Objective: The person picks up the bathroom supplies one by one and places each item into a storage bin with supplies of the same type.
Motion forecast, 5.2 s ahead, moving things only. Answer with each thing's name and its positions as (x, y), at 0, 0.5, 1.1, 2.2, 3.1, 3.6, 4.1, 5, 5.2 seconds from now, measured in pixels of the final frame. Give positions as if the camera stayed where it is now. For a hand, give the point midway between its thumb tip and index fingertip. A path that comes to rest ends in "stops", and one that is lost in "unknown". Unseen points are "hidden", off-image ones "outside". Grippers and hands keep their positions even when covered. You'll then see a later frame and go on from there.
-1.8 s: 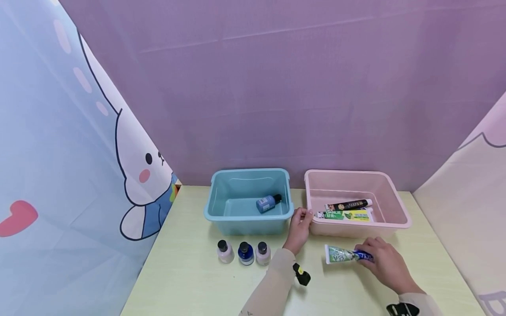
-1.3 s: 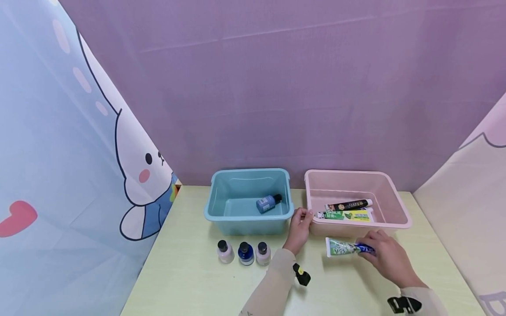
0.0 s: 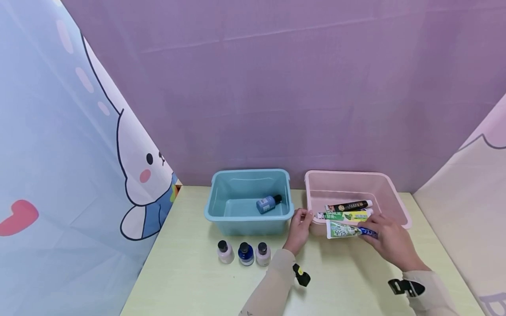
blue, green and white toothpaste tube: (351, 230) (350, 222) (347, 213) (347, 203) (345, 190) (344, 186) (342, 187) (344, 193) (344, 193)
right hand: (359, 232) (358, 226) (357, 217) (357, 205) (354, 193) (352, 188) (348, 189) (350, 193) (351, 194)

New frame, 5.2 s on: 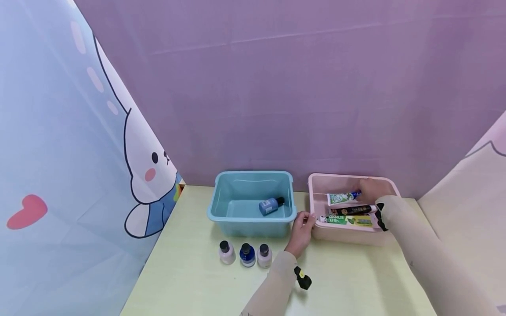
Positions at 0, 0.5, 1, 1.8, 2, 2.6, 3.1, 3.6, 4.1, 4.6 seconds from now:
blue, green and white toothpaste tube: (349, 197) (352, 208) stops
left hand: (313, 216) (314, 216) (314, 216) (312, 216) (311, 220) (310, 242) (278, 239) (240, 231) (225, 235) (223, 240)
right hand: (355, 198) (357, 192) (353, 193) (351, 197) (349, 200) (332, 208) (309, 212) (296, 211) (291, 209) (291, 208)

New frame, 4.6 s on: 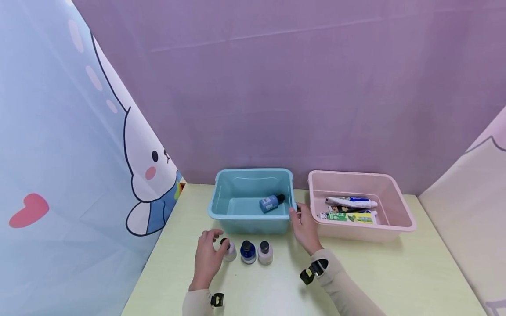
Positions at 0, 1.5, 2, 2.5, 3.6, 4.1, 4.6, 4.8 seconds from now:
pale pink bottle with black cap: (229, 250) (228, 249) (228, 250) (226, 249) (222, 242) (220, 236) (220, 229) (222, 226)
left hand: (223, 237) (226, 244) (225, 243) (223, 242) (219, 235) (216, 230) (218, 222) (219, 220)

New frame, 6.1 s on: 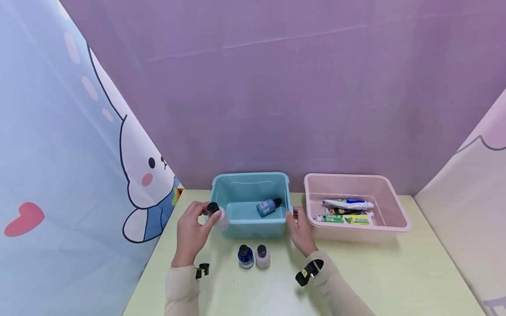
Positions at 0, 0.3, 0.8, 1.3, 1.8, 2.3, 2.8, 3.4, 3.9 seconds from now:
pale pink bottle with black cap: (218, 217) (220, 212) (223, 206) (225, 202) (226, 200) (227, 198) stops
left hand: (216, 210) (218, 205) (221, 199) (223, 195) (226, 194) stops

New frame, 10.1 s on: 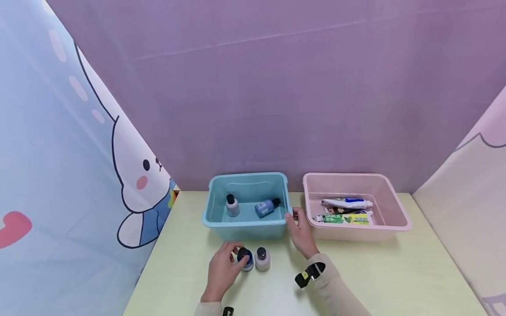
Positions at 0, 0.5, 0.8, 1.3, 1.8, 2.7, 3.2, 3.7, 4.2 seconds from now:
dark blue bottle with black cap: (246, 259) (246, 259) (246, 259) (245, 258) (241, 252) (237, 241) (236, 238) (236, 230) (235, 221)
left hand: (244, 252) (245, 253) (245, 253) (243, 251) (241, 245) (235, 233) (235, 228) (234, 222) (234, 212)

